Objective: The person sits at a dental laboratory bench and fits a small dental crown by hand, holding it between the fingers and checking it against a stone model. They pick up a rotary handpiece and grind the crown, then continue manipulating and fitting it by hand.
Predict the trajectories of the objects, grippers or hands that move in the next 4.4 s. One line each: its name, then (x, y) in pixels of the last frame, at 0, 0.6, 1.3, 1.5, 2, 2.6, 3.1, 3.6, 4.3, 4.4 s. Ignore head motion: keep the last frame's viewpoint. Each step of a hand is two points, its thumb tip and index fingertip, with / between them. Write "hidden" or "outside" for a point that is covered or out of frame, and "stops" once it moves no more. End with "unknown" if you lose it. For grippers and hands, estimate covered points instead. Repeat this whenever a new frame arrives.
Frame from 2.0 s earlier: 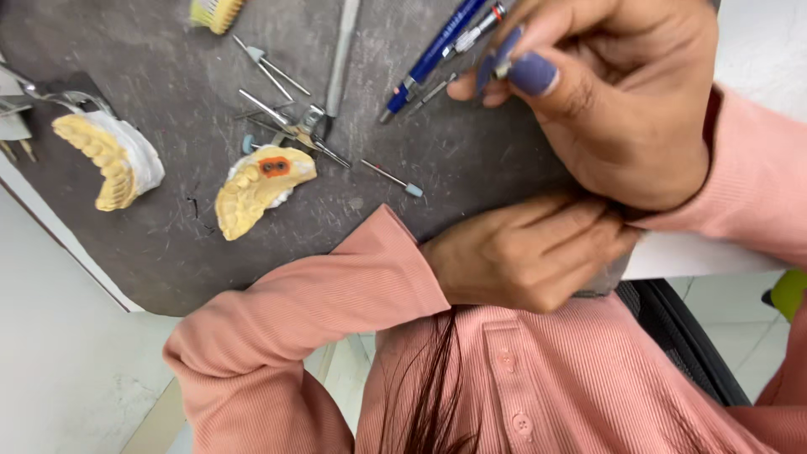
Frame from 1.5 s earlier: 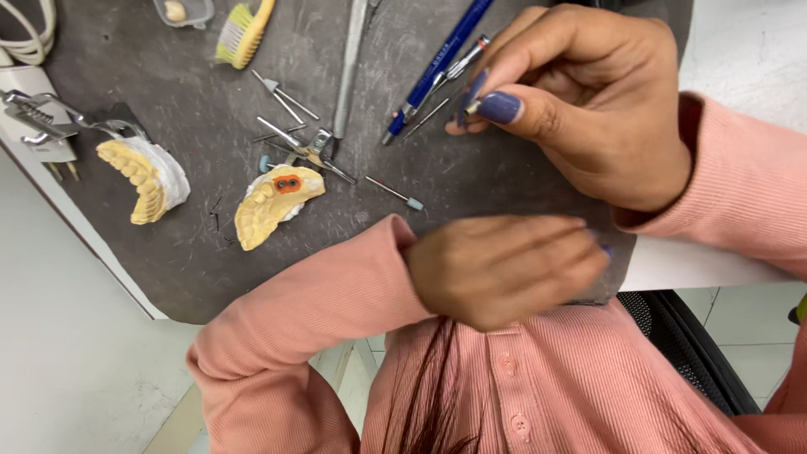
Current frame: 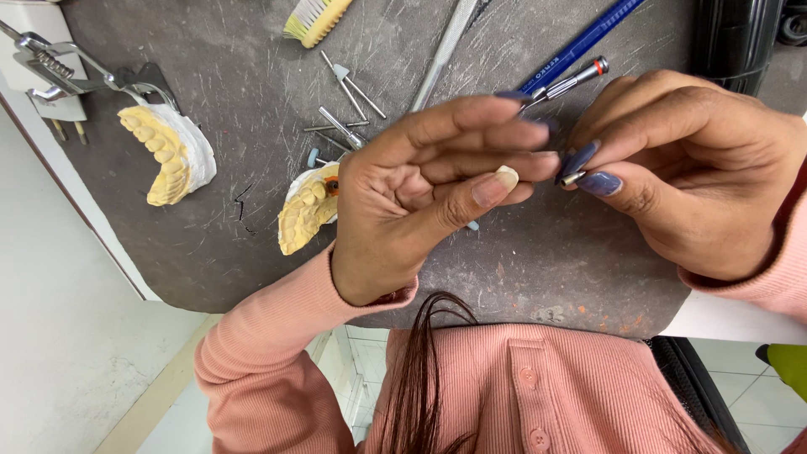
small ivory dental crown: (507, 177) (511, 191) (528, 188) (530, 188) (538, 195) (538, 197) (532, 187) (541, 204) stops
small metal implant abutment: (571, 178) (561, 184) (550, 187) (552, 184) (554, 185) (550, 187) (547, 188) (552, 205) hidden hidden
left hand: (492, 179)/(502, 101) (481, 201)/(466, 153) (507, 196)/(488, 164) (505, 199)/(484, 168) (512, 214)/(492, 185) (517, 215)/(507, 199) (513, 198)/(499, 181) (510, 212)/(506, 202) (524, 216)/(504, 188) (519, 210)/(506, 183)
right hand: (596, 173)/(601, 157) (585, 180)/(587, 163) (577, 182)/(579, 160) (579, 182)/(581, 159) (576, 182)/(578, 160) (575, 185)/(576, 167) (569, 196)/(565, 170) (580, 199)/(567, 169) (564, 208)/(564, 187) (563, 208)/(563, 187)

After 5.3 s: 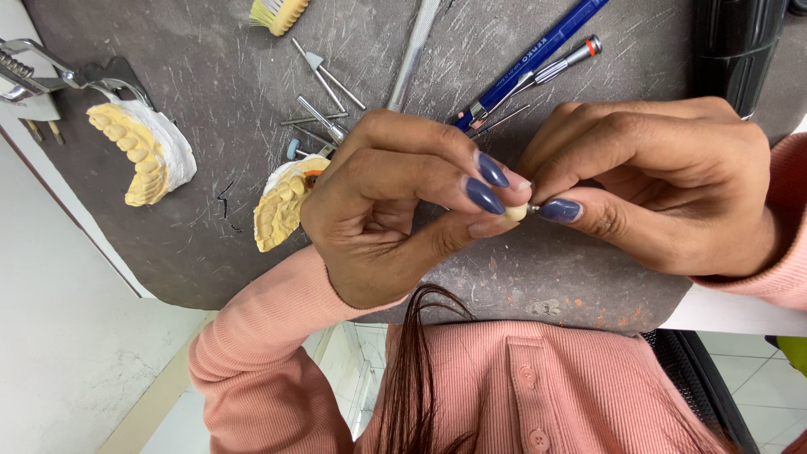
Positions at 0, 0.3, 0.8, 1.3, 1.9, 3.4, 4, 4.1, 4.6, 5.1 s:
small ivory dental crown: (516, 211) (519, 216) (522, 221) (520, 215) (528, 179) (527, 190) (526, 191) (526, 191) (529, 182) (526, 192)
small metal implant abutment: (532, 209) (535, 216) (533, 219) (530, 222) (528, 199) (511, 193) (508, 190) (509, 191) (511, 188) hidden
left hand: (495, 218)/(462, 193) (494, 221)/(465, 194) (498, 223)/(477, 184) (492, 211)/(470, 170) (487, 183)/(460, 139) (497, 187)/(487, 180) (493, 193)/(480, 185) (492, 191)/(482, 184) (493, 192)/(483, 184) (498, 197)/(487, 188)
right hand: (553, 210)/(540, 192) (551, 216)/(542, 197) (551, 216)/(541, 195) (554, 213)/(537, 190) (561, 186)/(538, 161) (555, 196)/(547, 162) (551, 201)/(545, 164) (551, 202)/(550, 162) (560, 194)/(569, 166) (557, 201)/(570, 177)

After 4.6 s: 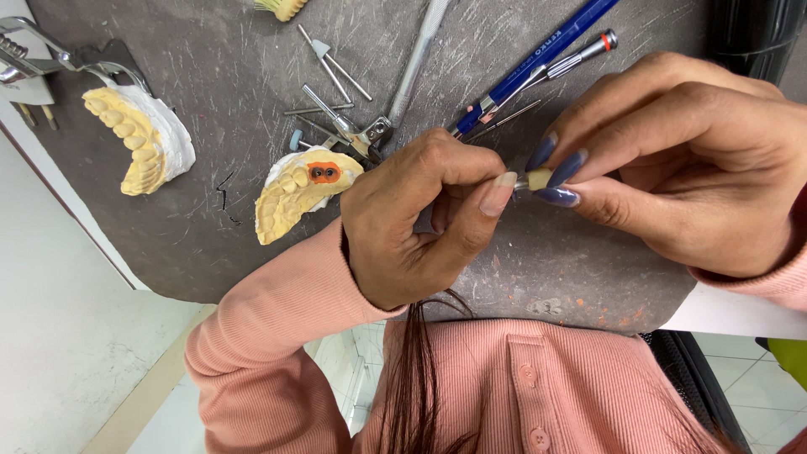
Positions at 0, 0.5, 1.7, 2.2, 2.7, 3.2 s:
small ivory dental crown: (538, 179) (536, 189) (541, 196) (551, 219) (551, 244) (534, 246)
small metal implant abutment: (521, 184) hidden hidden (547, 235) (546, 258) (538, 260)
left hand: (502, 188)/(492, 180) (508, 194)/(497, 184) (516, 218)/(480, 181) (523, 259)/(510, 190) (539, 290)/(530, 207) (540, 281)/(516, 215)
right hand: (570, 191)/(581, 163) (567, 199)/(582, 174) (577, 197)/(591, 171) (586, 210)/(603, 197) (599, 233)/(605, 218) (593, 253)/(582, 227)

